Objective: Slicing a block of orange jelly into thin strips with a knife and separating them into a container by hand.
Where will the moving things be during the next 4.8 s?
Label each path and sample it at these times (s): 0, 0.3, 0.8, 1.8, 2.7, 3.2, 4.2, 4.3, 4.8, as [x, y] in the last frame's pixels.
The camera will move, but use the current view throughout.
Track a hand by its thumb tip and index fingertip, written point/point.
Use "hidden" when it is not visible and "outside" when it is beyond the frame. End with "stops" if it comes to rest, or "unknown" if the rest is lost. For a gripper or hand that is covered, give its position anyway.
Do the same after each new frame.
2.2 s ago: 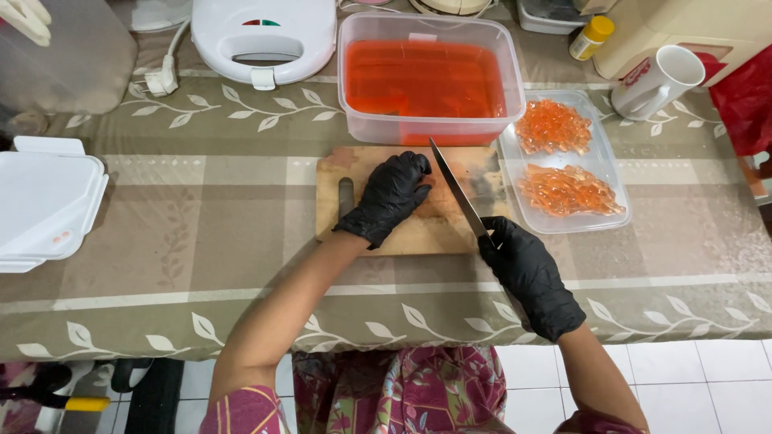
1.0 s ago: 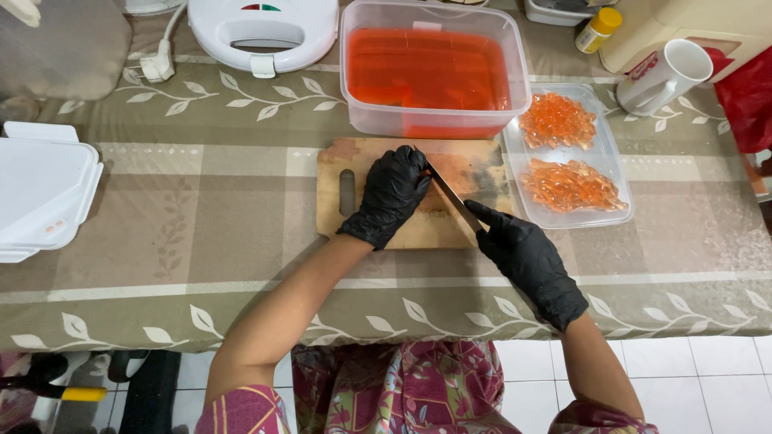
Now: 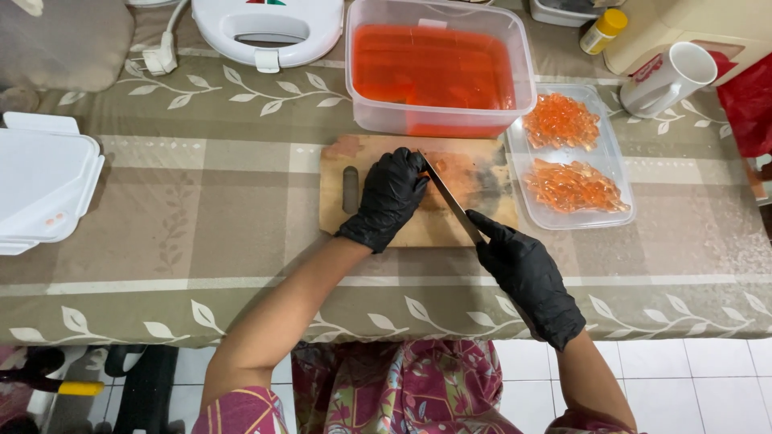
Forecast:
steel kitchen knife: [469, 225] [466, 222] [465, 223] [454, 224] [453, 237] [447, 228] [450, 240] [448, 239] [441, 233]
left hand: [427, 179]/[417, 164] [428, 181]/[417, 162] [424, 183]/[413, 162] [421, 182]/[411, 165] [415, 183]/[404, 167] [412, 160]/[397, 166] [406, 187]/[399, 173] stops
right hand: [479, 246]/[474, 214] [477, 245]/[472, 212] [477, 248]/[473, 215] [464, 244]/[458, 212] [463, 258]/[457, 223] [454, 247]/[450, 214] [456, 259]/[452, 223] [455, 259]/[450, 224] [449, 252]/[444, 219]

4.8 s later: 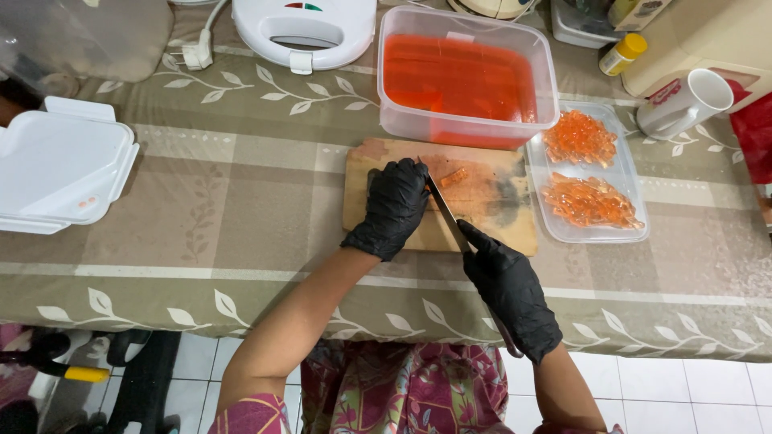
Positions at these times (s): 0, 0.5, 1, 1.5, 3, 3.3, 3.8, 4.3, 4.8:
steel kitchen knife: [460, 237] [463, 243] [455, 244] [450, 238] [444, 235] [451, 247] [456, 234] [430, 215] [430, 222]
left hand: [426, 192]/[420, 173] [411, 196]/[405, 176] [418, 196]/[411, 182] [418, 193]/[411, 179] [415, 195]/[405, 171] [414, 195]/[406, 171] [403, 157]/[396, 145] [416, 195]/[413, 176] [411, 197]/[412, 179]
right hand: [466, 256]/[463, 223] [472, 262]/[470, 226] [462, 264]/[460, 228] [457, 255]/[454, 222] [451, 255]/[448, 219] [457, 260]/[454, 226] [462, 255]/[458, 224] [463, 227]/[439, 219] [451, 234]/[427, 221]

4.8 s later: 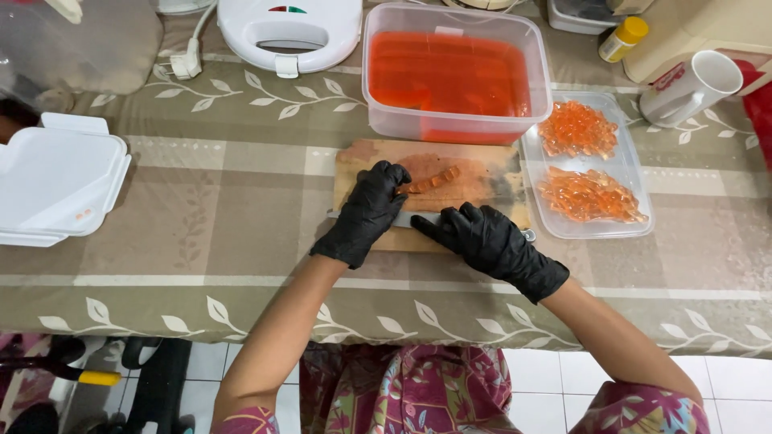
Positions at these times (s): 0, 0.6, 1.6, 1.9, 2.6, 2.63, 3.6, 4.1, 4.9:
bunch of orange jelly strips: [429, 182] [433, 181] [419, 186] [418, 183] [548, 134] [555, 134] [595, 132] hidden hidden
left hand: [407, 195]/[408, 178] [416, 187]/[411, 165] [419, 187]/[411, 153] [420, 188]/[408, 155] [546, 141]/[545, 128] [558, 131]/[556, 128] [592, 121]/[594, 120] [541, 143]/[550, 129] [419, 200]/[423, 194]
right hand: [445, 233]/[419, 221] [455, 178]/[444, 153] [414, 199]/[418, 175] [410, 200]/[416, 171] [544, 154]/[552, 127] [553, 151]/[562, 126] [604, 129]/[607, 114] [610, 147]/[619, 135] [620, 160]/[617, 148]

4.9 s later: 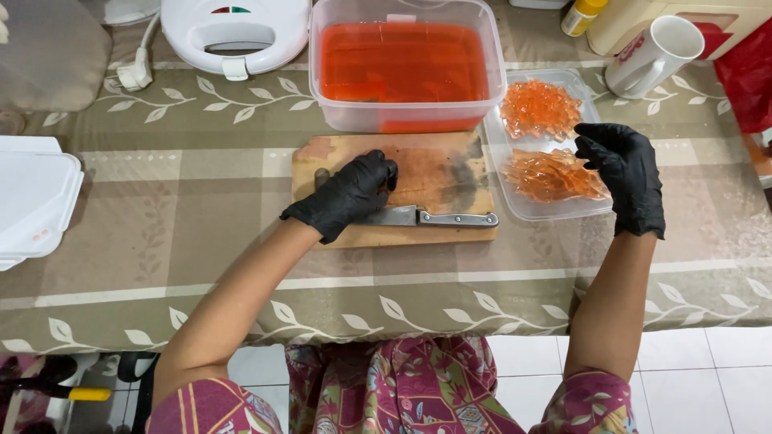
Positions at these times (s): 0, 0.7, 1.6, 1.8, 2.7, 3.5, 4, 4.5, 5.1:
bunch of orange jelly strips: hidden hidden hidden hidden [564, 155] [573, 158] [572, 153] [473, 165] [388, 173]
left hand: [381, 197]/[386, 190] [374, 186]/[378, 185] [505, 125]/[502, 125] [541, 119]/[550, 120] [560, 140]/[564, 135] [562, 155]/[572, 143] [555, 146]/[565, 132] [459, 164]/[458, 145] [381, 185]/[370, 179]
right hand: [580, 139]/[577, 127] [581, 140]/[578, 127] [592, 142]/[593, 133] [589, 148]/[590, 135] [581, 164]/[582, 152] [589, 158]/[582, 150] [552, 151]/[559, 138] [484, 168]/[480, 159] [394, 167]/[390, 161]

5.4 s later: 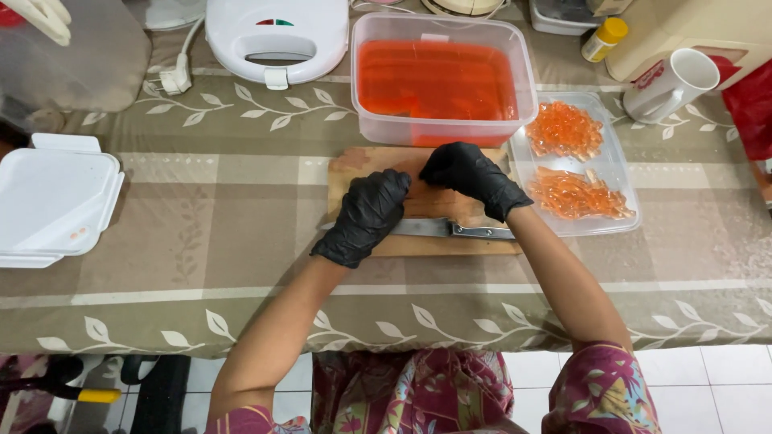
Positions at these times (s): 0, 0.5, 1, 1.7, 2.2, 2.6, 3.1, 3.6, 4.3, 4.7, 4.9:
steel kitchen knife: [426, 227] [426, 227] [427, 222] [485, 224] [481, 228] [479, 233] [478, 234] [470, 229] [473, 239] [470, 239] [464, 234]
bunch of orange jelly strips: [414, 186] [409, 187] [409, 187] [428, 180] stops
left hand: [408, 189]/[393, 182] [396, 201]/[386, 173] [381, 143]/[365, 124] [435, 190]/[424, 173] [429, 186]/[419, 175] stops
right hand: [424, 175]/[425, 166] [440, 202]/[437, 190] [451, 236]/[439, 214] [492, 250]/[494, 229] [488, 243]/[487, 218] [485, 248]/[484, 223] [481, 244]/[480, 221] [477, 240]/[476, 219] [479, 254]/[476, 231] [475, 252]/[473, 231] [468, 246]/[467, 225]

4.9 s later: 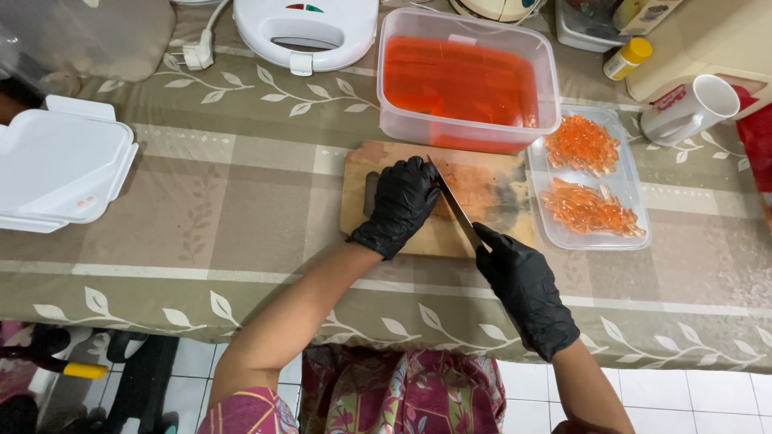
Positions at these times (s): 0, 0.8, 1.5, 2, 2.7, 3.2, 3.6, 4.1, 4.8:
steel kitchen knife: [474, 237] [475, 242] [464, 235] [470, 243] [459, 240] [462, 247] [457, 246] [451, 239] [455, 247]
left hand: [437, 188]/[429, 170] [428, 194]/[421, 175] [429, 194]/[421, 177] [423, 196]/[416, 181] [423, 195]/[417, 182] [418, 196]/[412, 175] [421, 195]/[414, 173] [421, 196]/[415, 173] [411, 195]/[404, 171]
right hand: [477, 250]/[477, 228] [481, 263]/[480, 235] [467, 243]/[468, 223] [476, 261]/[477, 235] [466, 254]/[465, 231] [468, 261]/[469, 237] [465, 261]/[464, 234] [459, 252]/[457, 229] [464, 260]/[463, 235]

